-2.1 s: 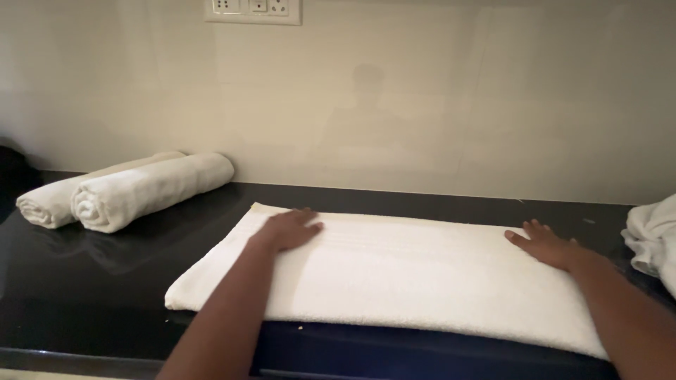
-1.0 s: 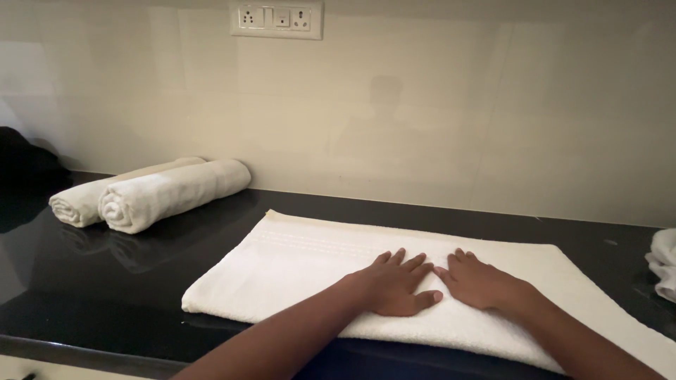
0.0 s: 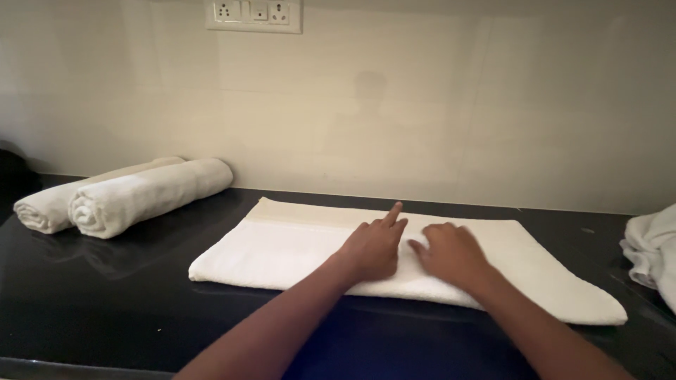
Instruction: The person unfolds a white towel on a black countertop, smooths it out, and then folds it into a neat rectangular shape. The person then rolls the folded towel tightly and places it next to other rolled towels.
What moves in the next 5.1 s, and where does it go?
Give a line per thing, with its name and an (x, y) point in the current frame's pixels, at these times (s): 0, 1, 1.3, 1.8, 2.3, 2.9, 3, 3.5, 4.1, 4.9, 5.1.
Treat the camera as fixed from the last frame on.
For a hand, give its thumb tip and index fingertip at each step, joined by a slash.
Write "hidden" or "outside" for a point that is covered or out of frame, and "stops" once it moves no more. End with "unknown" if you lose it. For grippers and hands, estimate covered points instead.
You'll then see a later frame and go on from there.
left hand: (402, 254)/(403, 226) (392, 260)/(396, 236) (392, 259)/(394, 238) (399, 261)/(392, 255) (415, 259)/(398, 249) (357, 259)/(355, 237) (329, 254)/(327, 233) (240, 244)/(239, 225) (275, 221)/(265, 211) (375, 238)/(373, 226) (357, 231)/(349, 218)
right hand: (410, 246)/(428, 246) (531, 268)/(542, 252) (534, 271)/(551, 251) (430, 243)/(443, 220) (401, 237)/(401, 231) (397, 242)/(399, 230) (395, 241)/(400, 231) (392, 244)/(398, 232) (388, 248)/(398, 231) (392, 253)/(400, 233) (391, 254)/(401, 233)

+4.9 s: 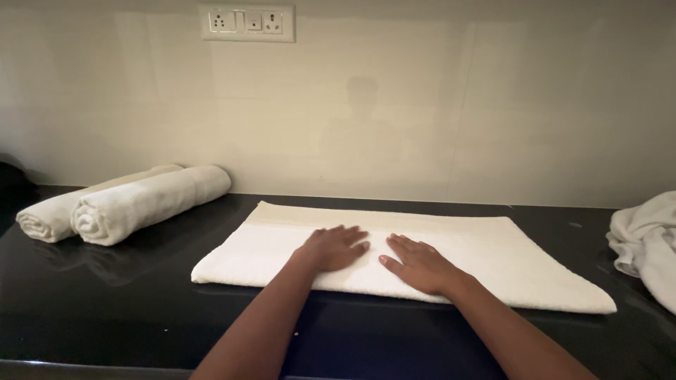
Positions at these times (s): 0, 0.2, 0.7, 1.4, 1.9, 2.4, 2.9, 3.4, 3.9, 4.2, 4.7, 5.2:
white folded towel: (391, 252) (391, 252) (391, 252) (391, 252) (391, 252) (389, 250) (390, 251) (397, 252) (400, 252) (418, 260) (407, 269) (417, 275)
left hand: (366, 243)/(364, 231) (348, 237)/(340, 224) (348, 240)/(337, 223) (362, 237)/(348, 234) (402, 298)/(407, 256) (350, 248)/(322, 244) (322, 247)/(281, 243) (316, 235)/(282, 222) (347, 244)/(303, 233) (344, 240)/(306, 228) (344, 237)/(322, 234) (356, 243)/(319, 228)
right hand: (382, 257)/(390, 237) (381, 258)/(391, 238) (455, 244)/(471, 232) (492, 234)/(509, 222) (477, 249)/(484, 234) (476, 250)/(488, 237) (473, 250)/(492, 242) (473, 252)/(502, 257) (469, 255)/(474, 237) (465, 265)/(484, 250) (416, 250)/(429, 231) (420, 257)/(412, 235)

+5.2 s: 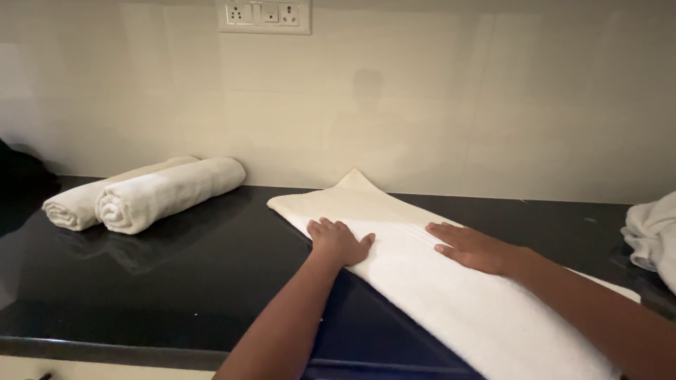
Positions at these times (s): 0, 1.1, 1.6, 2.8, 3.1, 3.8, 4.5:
white folded towel: (438, 266) (420, 278) (409, 277) (407, 274) (406, 274) (408, 275) (409, 279)
left hand: (371, 235)/(333, 220) (382, 235)/(353, 221) (372, 223)/(354, 207) (377, 231)/(356, 210) (378, 227)/(359, 215) (386, 232)/(384, 219) (389, 239)/(382, 235)
right hand: (437, 249)/(428, 227) (413, 248)/(420, 228) (404, 243)/(423, 226) (403, 232)/(421, 214) stops

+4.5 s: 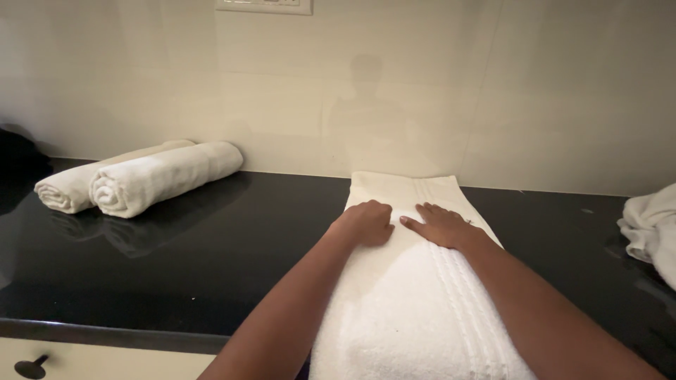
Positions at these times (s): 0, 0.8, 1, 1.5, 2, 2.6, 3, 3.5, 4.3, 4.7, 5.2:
left hand: (389, 227)/(381, 223) (307, 287)/(362, 254) (315, 319)/(370, 276) (318, 376)/(375, 343) (358, 350)/(346, 339) (359, 282)/(356, 304) (360, 279)/(339, 311) (353, 318)/(337, 326) (353, 291)/(350, 292) (350, 311)/(365, 311) (364, 349)/(360, 310)
right hand: (400, 220)/(418, 204) (398, 222)/(415, 206) (399, 222)/(415, 205) (400, 222)/(417, 206) (388, 229)/(391, 217) (395, 352)/(402, 310) (481, 365)/(445, 316) (538, 368)/(523, 357) (514, 316)/(514, 302) (532, 346)/(499, 325) (526, 364)/(508, 317)

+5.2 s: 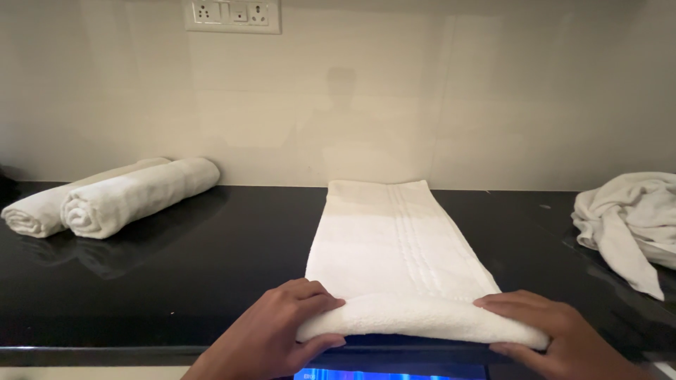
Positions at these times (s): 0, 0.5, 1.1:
left hand: (343, 346)/(339, 310) (335, 295)/(336, 280) (333, 267)/(328, 269)
right hand: (497, 350)/(479, 307) (497, 298)/(498, 284) (485, 269)/(482, 272)

